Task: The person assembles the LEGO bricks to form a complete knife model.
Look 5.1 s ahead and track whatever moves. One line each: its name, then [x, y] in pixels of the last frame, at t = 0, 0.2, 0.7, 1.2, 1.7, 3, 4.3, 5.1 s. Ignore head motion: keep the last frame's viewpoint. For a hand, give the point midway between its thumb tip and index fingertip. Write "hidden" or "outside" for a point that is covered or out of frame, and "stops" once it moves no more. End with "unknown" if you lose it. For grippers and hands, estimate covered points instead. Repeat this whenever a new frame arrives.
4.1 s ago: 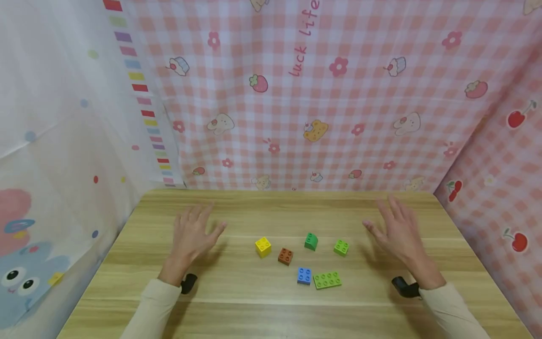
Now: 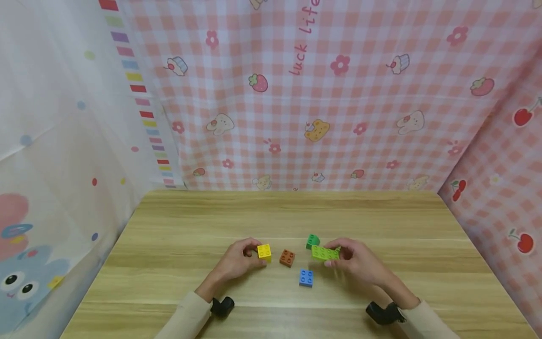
long lime green plate: [325, 253] [321, 245] [304, 234] [290, 232] [276, 239] [264, 249] stops
right hand: [321, 253] [317, 245] [301, 234] [287, 231] [273, 237] [262, 247] stops

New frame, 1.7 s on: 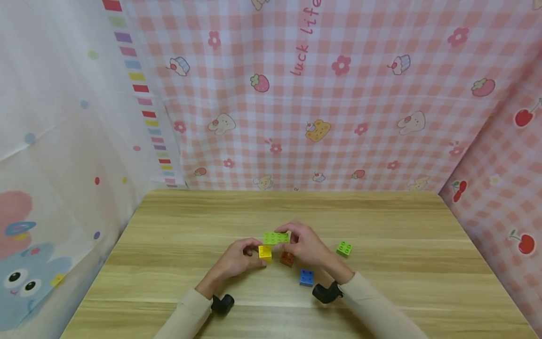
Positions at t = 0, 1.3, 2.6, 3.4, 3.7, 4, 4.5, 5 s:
long lime green plate: [277, 238] [265, 248] stops
right hand: [274, 237] [263, 246] [263, 247] [263, 246] [263, 248] [263, 248] [270, 241] [283, 246]

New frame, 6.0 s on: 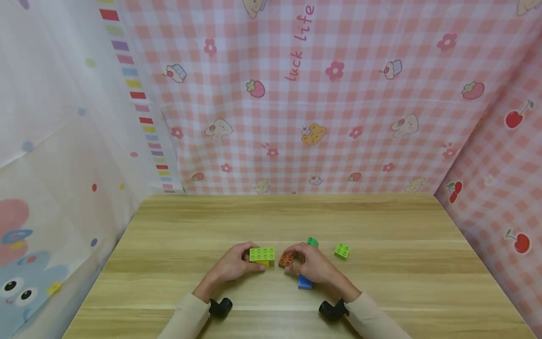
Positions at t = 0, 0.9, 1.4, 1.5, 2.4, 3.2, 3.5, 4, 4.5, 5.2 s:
brown square brick: [286, 260] [286, 260] [285, 260] [286, 259] [286, 242] [267, 243] [264, 247] [262, 249] stops
right hand: [283, 257] [282, 257] [282, 256] [282, 256] [283, 237] [265, 239] [262, 243] [260, 245] stops

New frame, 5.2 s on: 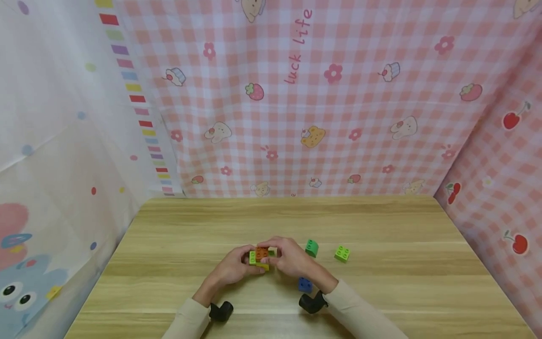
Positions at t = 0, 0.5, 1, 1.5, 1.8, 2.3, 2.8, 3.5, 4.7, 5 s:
right hand: [259, 249] [258, 250] [260, 250] [259, 250] [259, 250] [259, 250] [267, 243] [299, 260] [301, 275] [301, 276]

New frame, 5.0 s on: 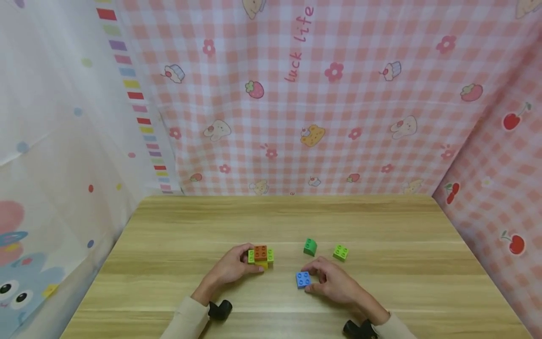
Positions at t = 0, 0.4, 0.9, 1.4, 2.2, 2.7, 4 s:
blue square brick: [303, 280] [303, 278] [300, 264] [283, 247] [262, 244] stops
right hand: [300, 274] [300, 275] [296, 262] [282, 245] [260, 241] stops

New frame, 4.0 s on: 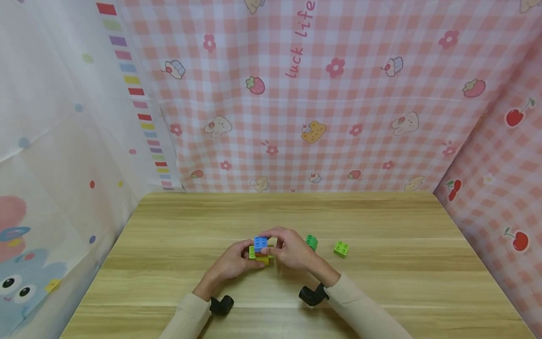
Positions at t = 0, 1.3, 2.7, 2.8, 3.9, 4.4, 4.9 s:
right hand: [259, 241] [260, 242] [299, 229] [306, 227] [333, 241] stops

